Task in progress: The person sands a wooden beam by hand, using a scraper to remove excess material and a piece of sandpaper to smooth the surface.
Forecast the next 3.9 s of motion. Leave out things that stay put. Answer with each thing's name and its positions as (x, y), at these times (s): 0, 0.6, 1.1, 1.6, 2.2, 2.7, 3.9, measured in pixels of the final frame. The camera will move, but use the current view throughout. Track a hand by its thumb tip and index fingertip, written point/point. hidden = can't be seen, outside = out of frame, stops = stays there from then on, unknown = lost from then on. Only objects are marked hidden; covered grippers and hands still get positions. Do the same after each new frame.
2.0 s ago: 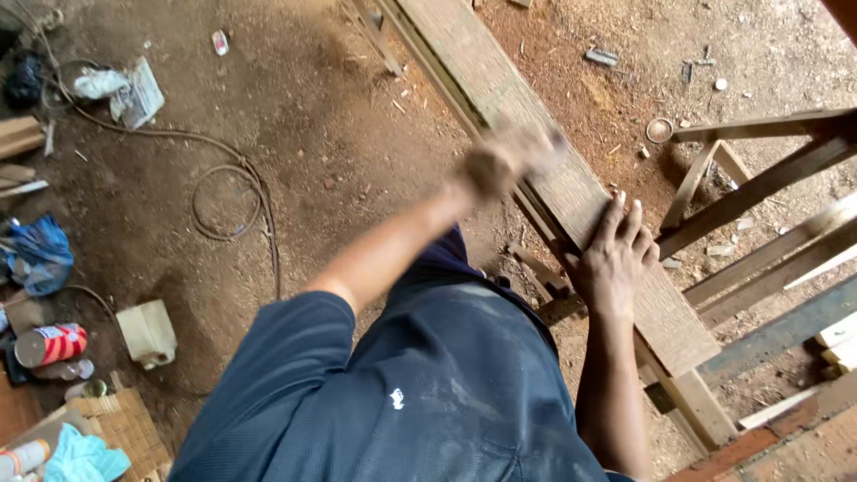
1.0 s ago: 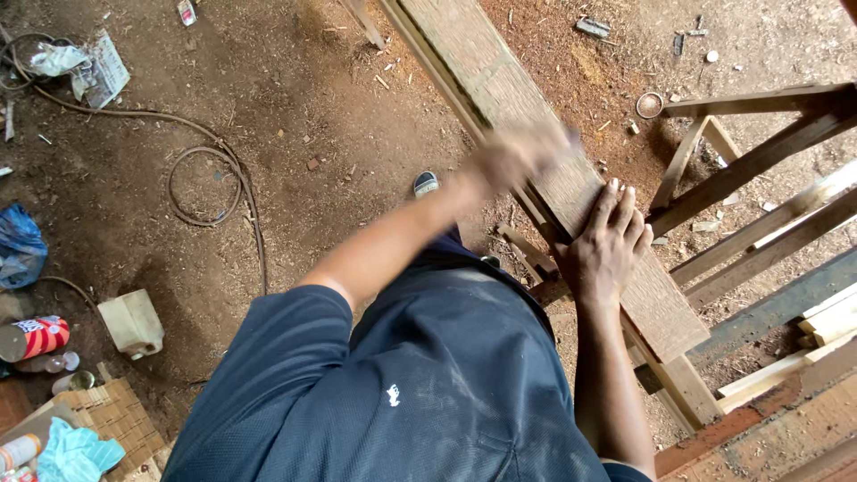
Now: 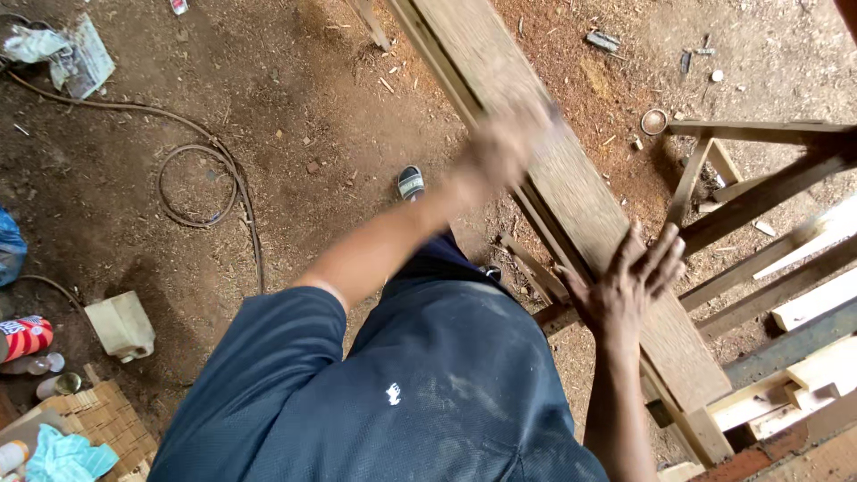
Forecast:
piece of dark sandpaper: (538, 118) (559, 146) (551, 110) (531, 39) (543, 84) (534, 73) (471, 48)
left hand: (540, 116)/(546, 107) (547, 110)/(561, 101) (542, 124)/(560, 112) (502, 50)/(537, 52) (512, 69)/(534, 71) (515, 90)/(541, 79) (472, 59)/(471, 46)
right hand: (558, 266)/(639, 223) (527, 207)/(611, 154) (537, 182)/(613, 139) (534, 183)/(614, 142) (538, 194)/(620, 148) (525, 189)/(601, 153) outside

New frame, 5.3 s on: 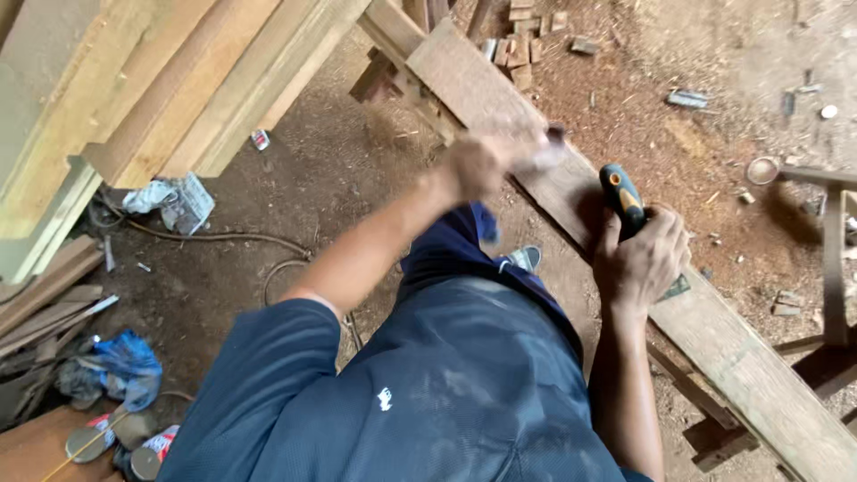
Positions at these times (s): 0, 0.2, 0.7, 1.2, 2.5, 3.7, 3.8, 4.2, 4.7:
piece of dark sandpaper: (546, 147) (449, 46) (474, 57) (480, 98) (528, 118) (498, 88) (473, 51) (525, 114) (531, 101)
left hand: (522, 134)/(547, 139) (488, 77)/(494, 68) (476, 78)/(488, 53) (477, 116)/(499, 103) (520, 126)/(517, 100) (494, 94)/(512, 73) (472, 66)/(486, 40) (509, 118)/(534, 99) (519, 107)/(524, 88)
right hand: (612, 209)/(649, 215) (608, 211)/(643, 212) (613, 219)/(645, 212) (611, 225)/(644, 217) (619, 220)/(648, 210) (613, 213)/(643, 200) (613, 213)/(643, 202) (615, 211)/(642, 199) (616, 205)/(642, 191)

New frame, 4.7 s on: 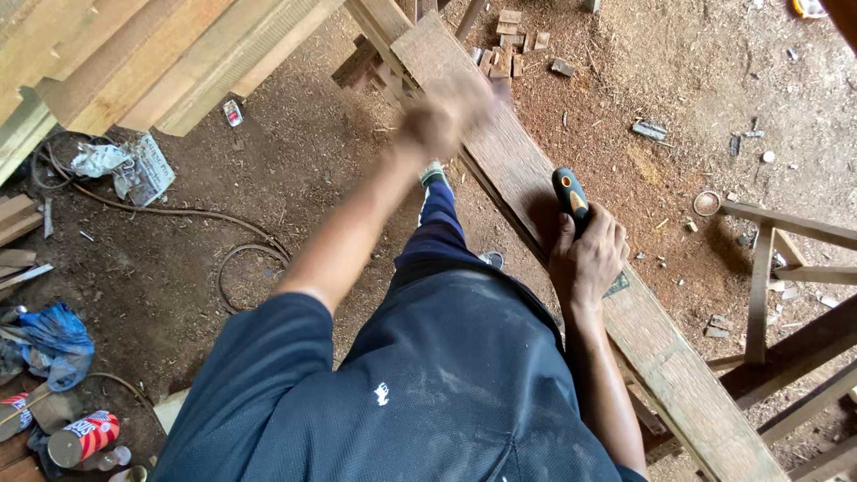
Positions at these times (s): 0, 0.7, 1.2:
piece of dark sandpaper: (490, 99) (451, 39) (469, 66)
left hand: (477, 102)/(486, 86) (453, 56)/(455, 45) (461, 79)/(470, 55)

